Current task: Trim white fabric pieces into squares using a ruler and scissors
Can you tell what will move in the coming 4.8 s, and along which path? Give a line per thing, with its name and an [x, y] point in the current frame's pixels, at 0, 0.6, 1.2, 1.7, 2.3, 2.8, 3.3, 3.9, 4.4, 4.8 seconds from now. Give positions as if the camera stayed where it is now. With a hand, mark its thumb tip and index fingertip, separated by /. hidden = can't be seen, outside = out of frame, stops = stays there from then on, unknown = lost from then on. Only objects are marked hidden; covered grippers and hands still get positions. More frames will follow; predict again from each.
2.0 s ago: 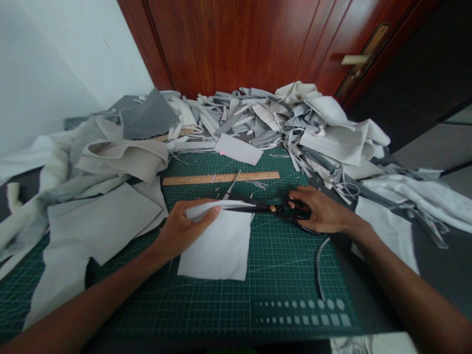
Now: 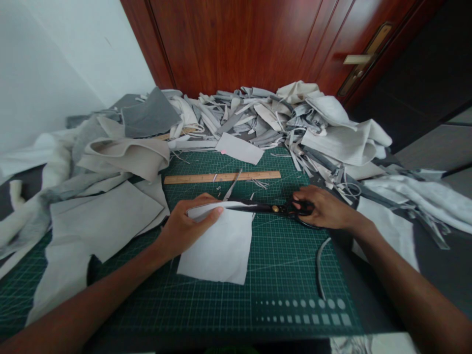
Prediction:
white fabric square: [218, 244] [219, 244] [219, 244] [219, 244] [219, 244] [219, 244] [219, 246] [221, 249] [224, 253] [227, 256]
left hand: [223, 209]/[228, 209] [223, 209]/[229, 208] [222, 209]/[229, 209] [222, 210]/[228, 210] [222, 210]/[229, 211] [223, 210]/[229, 210] [225, 211]/[233, 209] [228, 214]/[237, 213] [229, 217]/[240, 214] [232, 219]/[241, 218]

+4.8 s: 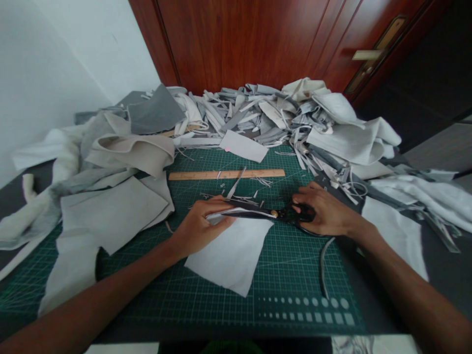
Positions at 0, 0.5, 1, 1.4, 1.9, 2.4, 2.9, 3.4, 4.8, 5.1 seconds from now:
white fabric square: [230, 252] [229, 256] [229, 257] [230, 257] [230, 258] [229, 258] [230, 249] [231, 250] [236, 261] [236, 261]
left hand: [236, 215]/[245, 215] [234, 220]/[242, 216] [234, 221]/[242, 216] [236, 220]/[244, 218] [237, 220]/[245, 217] [239, 220]/[243, 221] [233, 214]/[234, 219] [231, 211]/[233, 220] [234, 217]/[237, 229] [235, 217]/[237, 230]

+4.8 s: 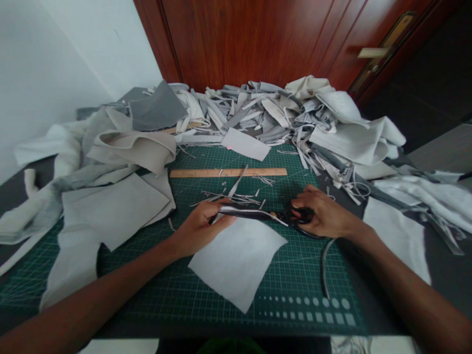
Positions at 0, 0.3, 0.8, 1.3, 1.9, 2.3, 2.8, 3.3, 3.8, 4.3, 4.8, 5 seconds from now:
black tailor scissors: [274, 215] [273, 214] [274, 215] [274, 214] [278, 201] [274, 199] [273, 198] [272, 200] [272, 201] stops
white fabric square: [237, 260] [237, 260] [238, 260] [237, 261] [235, 261] [231, 261] [233, 262] [233, 265] [230, 276] [229, 276] [228, 280] [228, 280]
left hand: [236, 215]/[239, 228] [236, 216]/[239, 228] [237, 216]/[241, 226] [237, 214]/[237, 230] [235, 216]/[247, 222] [232, 227]/[239, 205] [226, 206]/[221, 225] [233, 214]/[223, 228] [239, 231]/[231, 228] [235, 226]/[237, 215] [227, 208]/[236, 206] [231, 214]/[231, 213]
right hand: [296, 221]/[304, 221] [296, 221]/[303, 222] [297, 219]/[304, 221] [296, 220]/[305, 222] [295, 211]/[310, 218] stops

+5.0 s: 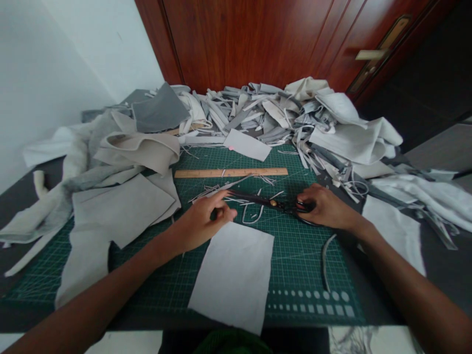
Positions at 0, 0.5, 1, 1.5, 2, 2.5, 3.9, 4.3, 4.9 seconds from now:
black tailor scissors: [274, 203] [274, 202] [276, 196] [279, 195] [279, 196] [280, 193] [283, 192] [285, 199] [287, 198]
white fabric square: [233, 275] [231, 273] [233, 245] [234, 259] [230, 221] [230, 195] [228, 211] [231, 216] [231, 215]
left hand: [235, 212]/[235, 211] [219, 230]/[216, 230] [230, 231]/[231, 192] [228, 251]/[240, 209] [226, 200]/[223, 204] [221, 201]/[218, 193] [219, 192]/[211, 185] [220, 196]/[213, 192] [222, 194]/[215, 190]
right hand: [296, 210]/[305, 213] [296, 210]/[307, 213] [294, 205]/[307, 209] [295, 207]/[304, 209] [297, 208]/[304, 209] [296, 206]/[305, 208] [302, 206]/[302, 198] [304, 209]/[304, 201] [305, 209]/[304, 201]

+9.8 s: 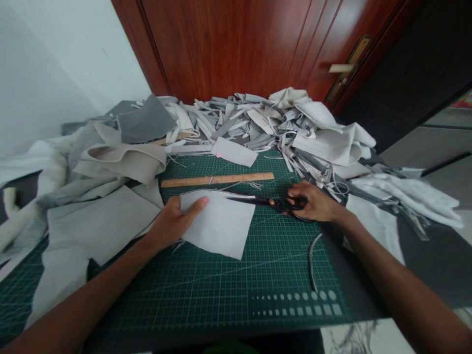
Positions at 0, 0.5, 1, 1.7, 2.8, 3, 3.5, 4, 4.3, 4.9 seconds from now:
black tailor scissors: [272, 202] [272, 203] [272, 202] [272, 202] [271, 202] [272, 202] [269, 206] stops
white fabric square: [218, 224] [219, 224] [219, 225] [220, 225] [222, 228] [222, 228] [223, 231] [225, 235] stops

